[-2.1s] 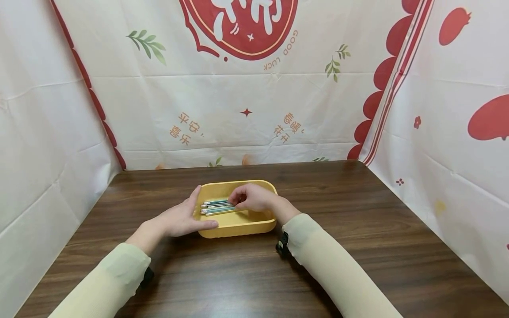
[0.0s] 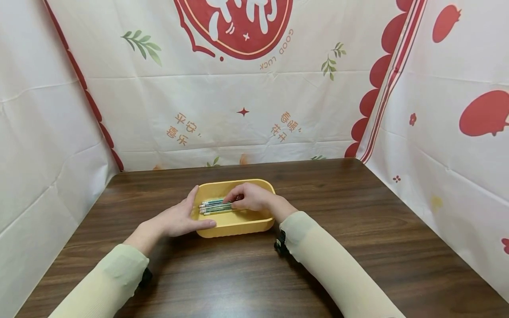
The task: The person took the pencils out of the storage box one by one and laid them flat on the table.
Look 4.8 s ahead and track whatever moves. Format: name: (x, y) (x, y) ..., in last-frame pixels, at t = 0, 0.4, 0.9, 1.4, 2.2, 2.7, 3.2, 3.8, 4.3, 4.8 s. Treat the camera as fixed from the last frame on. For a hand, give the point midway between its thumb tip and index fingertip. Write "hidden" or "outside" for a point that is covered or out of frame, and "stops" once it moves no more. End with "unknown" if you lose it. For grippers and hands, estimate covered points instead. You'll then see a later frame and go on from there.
teal patterned pencil: (235, 204) (235, 200) (244, 190) (269, 188) (302, 173) (302, 180) stops
right hand: (236, 206) (236, 202) (251, 191) (276, 188) (310, 173) (310, 180) stops

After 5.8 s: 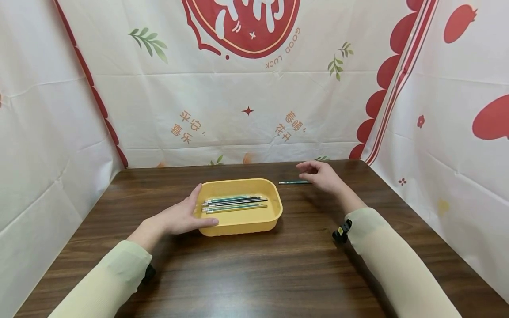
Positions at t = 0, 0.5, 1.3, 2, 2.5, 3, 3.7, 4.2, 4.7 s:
right hand: (307, 171) (289, 177) (254, 189) (242, 205) (246, 211) stops

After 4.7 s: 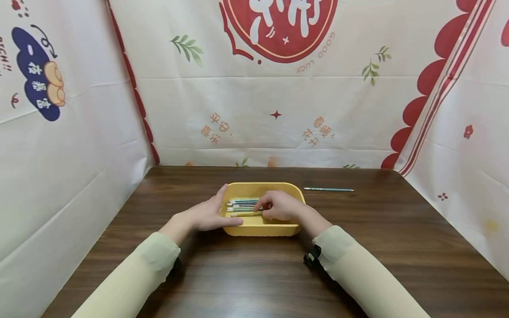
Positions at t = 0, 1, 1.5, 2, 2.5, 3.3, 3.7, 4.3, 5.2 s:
yellow pencil: (258, 213) (259, 212) (260, 212) (260, 213) (259, 207) (277, 193) (294, 192) (318, 187) (332, 190)
right hand: (268, 214) (266, 213) (266, 213) (264, 212) (263, 207) (281, 193) (299, 192) (323, 186) (338, 191)

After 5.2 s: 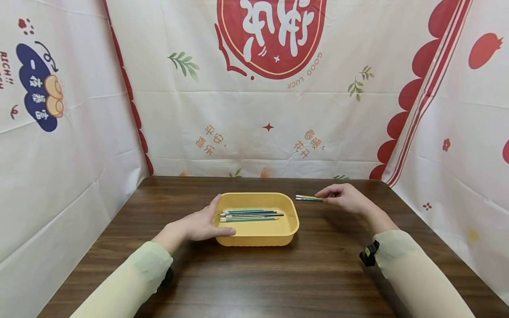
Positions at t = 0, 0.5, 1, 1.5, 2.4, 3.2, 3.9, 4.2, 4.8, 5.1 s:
right hand: (328, 199) (328, 205) (328, 207) (328, 204) (327, 203) (324, 199) (298, 188) (285, 189) (264, 199) (257, 204)

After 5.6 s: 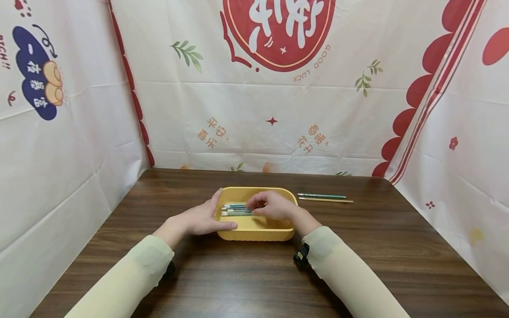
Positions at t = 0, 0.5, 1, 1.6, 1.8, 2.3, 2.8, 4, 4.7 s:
light green pencil: (251, 215) (251, 215) (251, 216) (252, 217) (252, 217) (252, 215) (253, 212) (276, 191) (314, 191)
right hand: (257, 211) (259, 215) (259, 218) (260, 218) (260, 218) (260, 217) (258, 214) (279, 191) (318, 191)

